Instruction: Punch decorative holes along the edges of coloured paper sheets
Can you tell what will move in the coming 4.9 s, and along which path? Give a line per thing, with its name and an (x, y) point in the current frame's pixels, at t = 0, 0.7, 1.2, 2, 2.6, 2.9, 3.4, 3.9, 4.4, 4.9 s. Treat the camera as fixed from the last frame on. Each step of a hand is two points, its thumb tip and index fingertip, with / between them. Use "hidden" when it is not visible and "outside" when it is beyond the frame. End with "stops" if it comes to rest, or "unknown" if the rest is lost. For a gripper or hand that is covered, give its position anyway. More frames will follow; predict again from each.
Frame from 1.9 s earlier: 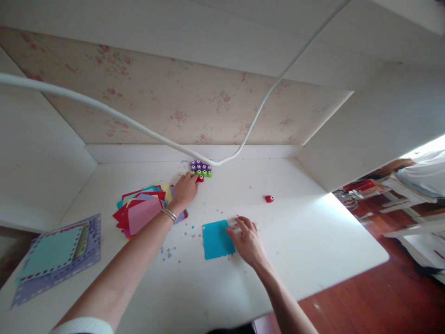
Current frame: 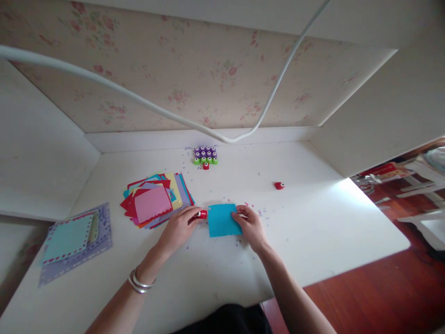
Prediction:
red craft punch: (202, 214) (205, 214) (205, 216) (207, 217) (209, 215) (209, 214) (210, 213) (212, 213) (211, 215) (206, 219)
left hand: (202, 219)/(204, 211) (203, 220)/(206, 211) (206, 221)/(209, 212) (204, 223)/(207, 215) (203, 224)/(206, 215) (203, 223)/(206, 215) (205, 221)/(206, 211) (210, 213)/(211, 216) (211, 213)/(208, 221) (204, 216)/(207, 217)
right hand: (233, 213)/(235, 212) (234, 213)/(234, 213) (232, 213)/(233, 213) (227, 228)/(221, 217) stops

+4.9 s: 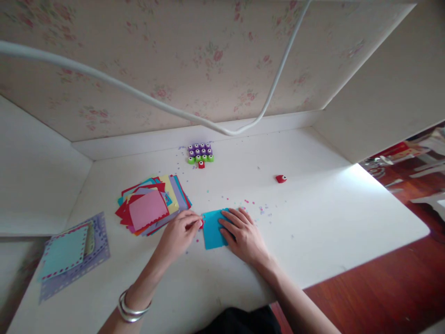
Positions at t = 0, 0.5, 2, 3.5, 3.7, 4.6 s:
blue paper sheet: (217, 228) (219, 228) (222, 226) (230, 221) (235, 214) (223, 218)
red craft punch: (201, 225) (202, 229) (291, 177) stops
red craft punch: (201, 164) (201, 164) (201, 164) (203, 174) (202, 194) (202, 216)
left hand: (200, 220)/(204, 220) (198, 235)/(199, 224) (212, 251)/(221, 244) (201, 177)/(205, 174) (202, 197)/(205, 191) (209, 225)/(204, 212)
right hand: (224, 231)/(218, 221) (226, 229)/(220, 220) (295, 177)/(291, 174) (240, 223)/(241, 217) (243, 216)/(243, 218) (233, 214)/(234, 222)

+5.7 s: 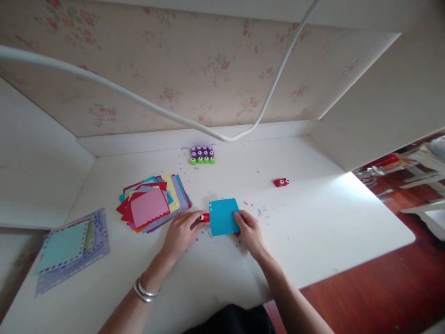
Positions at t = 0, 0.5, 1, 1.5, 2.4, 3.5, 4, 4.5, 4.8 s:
right hand: (235, 212)/(233, 222) (234, 214)/(231, 221) (234, 214)/(230, 220) (231, 216)/(227, 222) (227, 226)/(223, 217) stops

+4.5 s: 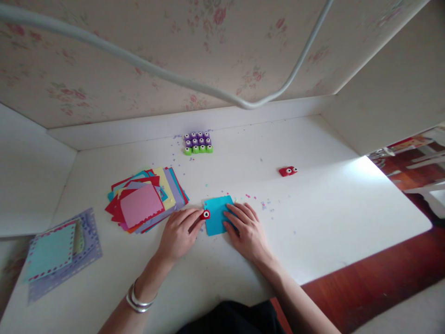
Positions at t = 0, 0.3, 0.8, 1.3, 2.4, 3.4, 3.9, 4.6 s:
red craft punch: (206, 214) (205, 214) (205, 214) (206, 213) (207, 214) (207, 216) (207, 217) (184, 223)
left hand: (202, 222)/(204, 212) (203, 222)/(205, 210) (203, 221)/(205, 210) (202, 222)/(206, 210) (203, 223)/(206, 211) (209, 211)/(206, 218) (212, 213)/(208, 219) (183, 222)/(186, 215)

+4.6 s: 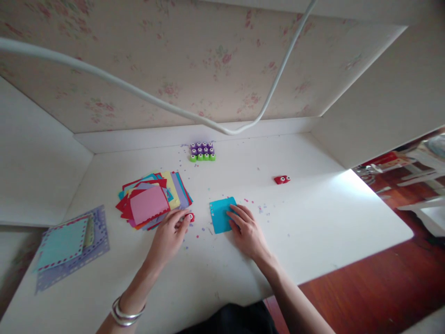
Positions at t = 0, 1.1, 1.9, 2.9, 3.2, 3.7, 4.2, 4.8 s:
blue paper sheet: (223, 214) (233, 212) (233, 212) (234, 213) (232, 225) (226, 209) (221, 209) (221, 211)
red craft punch: (191, 218) (274, 189) (292, 177) stops
green craft punch: (193, 158) (193, 158) (193, 158) (193, 158) (194, 169) (200, 214) stops
left hand: (189, 218)/(190, 213) (223, 240)/(230, 228) (226, 241)/(233, 229) (185, 166)/(198, 160) (194, 171)/(196, 169) (205, 217)/(202, 211) (201, 220)/(201, 210) (203, 220)/(202, 210)
right hand: (233, 221)/(226, 213) (280, 191)/(277, 187) (293, 177)/(292, 175) (243, 221)/(248, 213) (249, 219)/(247, 218) (239, 207)/(235, 212) (234, 208)/(231, 213) (233, 209)/(230, 215)

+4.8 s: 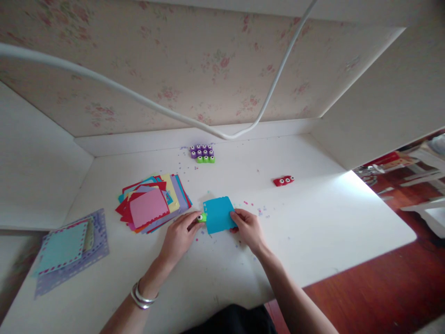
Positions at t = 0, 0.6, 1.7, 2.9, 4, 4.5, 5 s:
green craft punch: (202, 217) (204, 221) (206, 215) (204, 216) (205, 217) (203, 222) (190, 223)
left hand: (202, 223)/(202, 214) (203, 228)/(205, 217) (205, 220)/(208, 213) (206, 219)/(208, 214) (209, 216)/(205, 220) (208, 218)/(205, 221) (193, 227)/(192, 216)

